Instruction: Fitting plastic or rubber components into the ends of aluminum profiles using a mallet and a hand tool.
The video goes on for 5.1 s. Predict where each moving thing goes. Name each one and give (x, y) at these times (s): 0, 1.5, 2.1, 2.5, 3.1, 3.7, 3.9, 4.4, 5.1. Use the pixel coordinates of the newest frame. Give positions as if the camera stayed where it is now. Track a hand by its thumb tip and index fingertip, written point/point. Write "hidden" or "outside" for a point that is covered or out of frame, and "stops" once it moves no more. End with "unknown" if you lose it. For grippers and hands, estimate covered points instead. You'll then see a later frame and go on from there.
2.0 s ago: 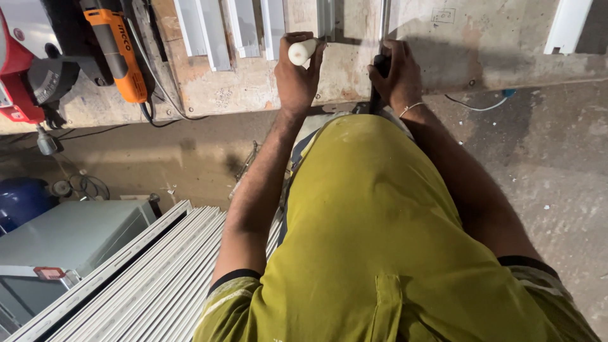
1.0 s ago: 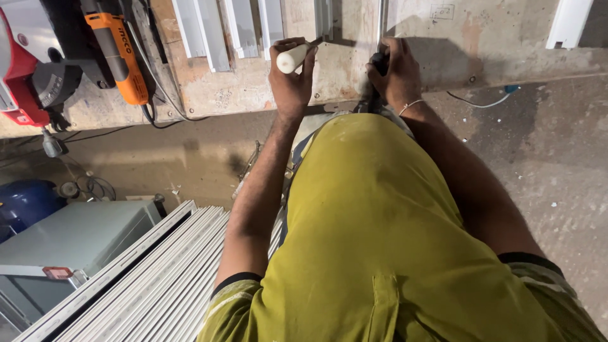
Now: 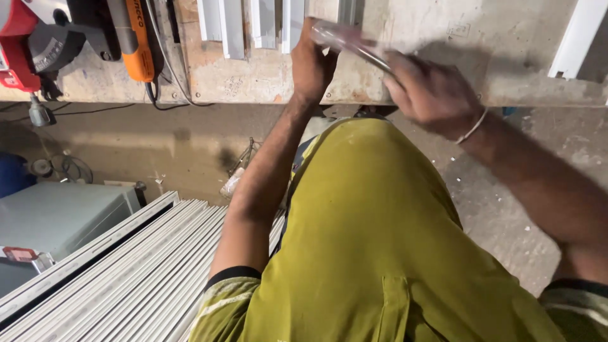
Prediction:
chisel with white handle: (321, 40) (349, 12) (364, 24) (411, 42) (407, 31) (380, 38) (372, 39) outside (393, 3)
red-tipped mallet with black grip: (382, 65) (450, 31) stops
white aluminum profile: (348, 11) (348, 11) outside outside outside outside outside outside outside
left hand: (343, 38)/(328, 27) (352, 26)/(344, 17) (386, 22)/(384, 20) (426, 45)/(432, 25) (422, 33)/(420, 20) (400, 33)/(395, 29) (393, 33)/(390, 29) (387, 6)/outside (385, 16)/outside
right hand: (400, 86)/(403, 58) (348, 56)/(352, 56) (392, 66)/(397, 64) (428, 82)/(432, 78) (490, 138)/(484, 144) (410, 60)/(414, 53) (418, 43)/(407, 47) (424, 17)/(430, 9) (486, 42)/(520, 21)

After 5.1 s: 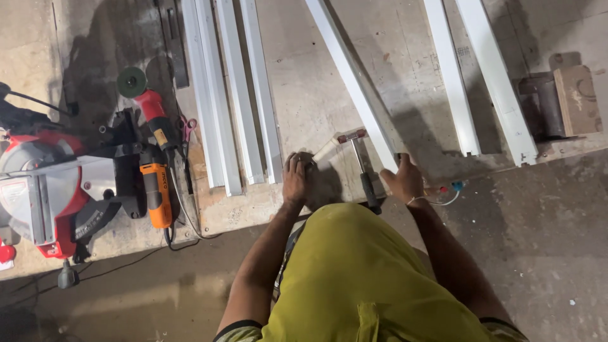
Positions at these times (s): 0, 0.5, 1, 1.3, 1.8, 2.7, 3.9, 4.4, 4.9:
chisel with white handle: (319, 156) (319, 156) (319, 156) (319, 156) (319, 156) (307, 191) (375, 177) (362, 173) (319, 177)
white aluminum profile: (352, 84) (425, 83) (452, 70) (446, 71) (428, 159) stops
white aluminum profile: (261, 91) (261, 91) (261, 91) (261, 91) (261, 91) (266, 132) (284, 161) (281, 146) (272, 182)
left hand: (310, 170)/(305, 159) (305, 178)/(302, 168) (302, 181)/(302, 171) (301, 184)/(297, 170) (294, 184)/(286, 177) (279, 200)/(281, 185) (295, 190)/(288, 186) (293, 195)/(289, 184) (314, 191)/(308, 168)
right hand: (383, 171)/(399, 155) (427, 160)/(444, 136) (448, 143)/(466, 121) (452, 142)/(470, 119) (445, 138)/(473, 124) (312, 199)/(307, 194) (369, 192)/(377, 176) (365, 192)/(371, 178) (313, 192)/(310, 171)

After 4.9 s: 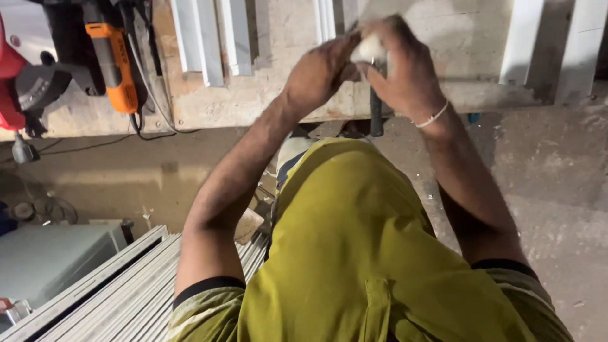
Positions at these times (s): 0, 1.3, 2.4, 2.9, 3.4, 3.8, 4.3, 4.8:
chisel with white handle: (369, 49) (332, 54) (323, 46) (319, 50) (321, 55) (322, 58) (326, 59) (331, 62)
red-tipped mallet with black grip: (376, 89) (389, 84) (407, 82) (405, 104) (403, 105) (401, 101) (388, 91) (380, 97)
left hand: (357, 68)/(358, 32) (341, 68)/(342, 58) (326, 55)/(323, 41) (325, 59)/(324, 47) (327, 64)/(324, 51) (329, 67)/(327, 54) (332, 72)/(330, 58) (334, 73)/(329, 55)
right hand: (359, 68)/(366, 33) (385, 102)/(388, 88) (396, 112)/(408, 89) (394, 128)/(401, 106) (392, 128)/(400, 106) (389, 124)/(400, 103) (380, 122)/(395, 96) (378, 115)/(383, 85)

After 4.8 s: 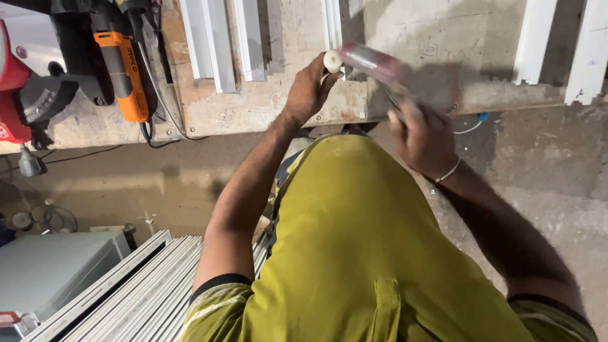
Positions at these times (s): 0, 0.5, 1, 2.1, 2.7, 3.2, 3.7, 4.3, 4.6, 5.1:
chisel with white handle: (333, 64) (329, 64) (326, 69) (347, 58) (349, 60) (349, 61) (336, 61) (337, 96) outside (305, 9)
red-tipped mallet with black grip: (391, 99) (375, 80) (364, 72) (425, 64) (403, 80) (393, 80) (384, 71) (350, 69) (355, 76) (344, 106)
white aluminum profile: (332, 28) (332, 28) (332, 28) (332, 28) (332, 28) (332, 28) (332, 28) (332, 28) (332, 28) (330, 3)
left hand: (341, 75)/(336, 57) (340, 77)/(336, 60) (337, 78)/(338, 62) (353, 74)/(342, 61) (354, 75)/(343, 59) (354, 75)/(343, 60) (346, 75)/(341, 57) (333, 94)/(335, 76) (298, 8)/outside (340, 23)/outside
right hand: (391, 117)/(395, 87) (388, 112)/(394, 85) (376, 96)/(373, 71) (408, 95)/(419, 72) (408, 113)/(419, 87) (407, 110)/(413, 80) (384, 102)/(392, 75) (360, 89)/(356, 62) (359, 94)/(357, 65) (344, 123)/(344, 93)

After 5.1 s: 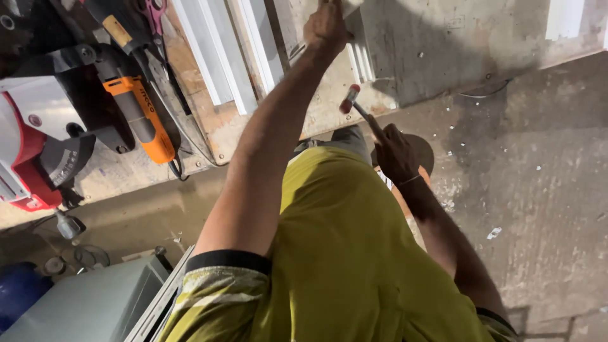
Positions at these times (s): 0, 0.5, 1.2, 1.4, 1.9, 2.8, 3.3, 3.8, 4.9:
chisel with white handle: (313, 28) (318, 23) (325, 16) (313, 18) (281, 23) stops
red-tipped mallet with black grip: (370, 120) (373, 111) (410, 105) (411, 71) (418, 71) stops
white aluminum profile: (356, 44) (355, 43) (361, 46) (361, 46) (352, 24) outside outside outside (456, 50)
left hand: (352, 36)/outside (352, 35)/(339, 0) (334, 19)/(319, 8) (308, 20)/(288, 1) (352, 67)/(344, 64) (374, 68)/(373, 77) (389, 77)/(390, 83) (407, 84)/(407, 93) (438, 111)/(442, 121)
right hand: (376, 142)/(373, 115) (376, 127)/(373, 104) (402, 112)/(409, 96) (408, 77)/(419, 65) (360, 90)/(368, 82) (390, 85)/(394, 85) (403, 91)/(391, 96) (421, 108)/(416, 106) (444, 142)/(432, 143)

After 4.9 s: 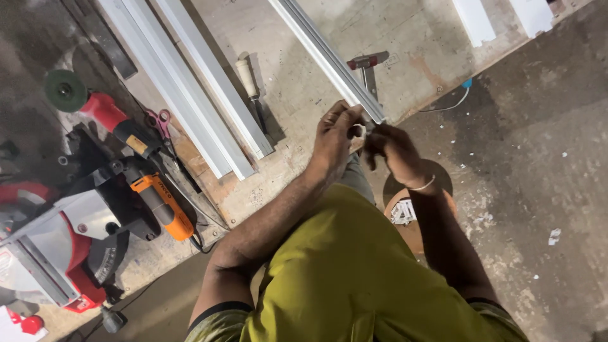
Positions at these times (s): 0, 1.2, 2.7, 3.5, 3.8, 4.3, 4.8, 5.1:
chisel with white handle: (253, 92) (253, 92) (353, 121) (347, 108) (351, 103) (349, 98) (342, 100) (343, 98)
red-tipped mallet with black grip: (369, 89) (369, 89) (363, 90) (368, 90) (367, 96) (386, 102) (427, 102) (403, 121)
white aluminum profile: (328, 61) (326, 68) (278, 111) stops
left hand: (355, 110)/(361, 117) (358, 112)/(363, 114) (365, 130)/(363, 115) (367, 114)/(352, 100) (368, 108)/(350, 93) (365, 99)/(348, 85) (359, 98)/(344, 92) (366, 94)/(355, 90)
right hand: (379, 134)/(371, 138) (375, 123)/(380, 124) (352, 124)/(354, 108) (353, 121)/(356, 100) (345, 125)/(352, 100) (375, 117)/(378, 106) (409, 134)/(416, 124) (394, 147)/(401, 141)

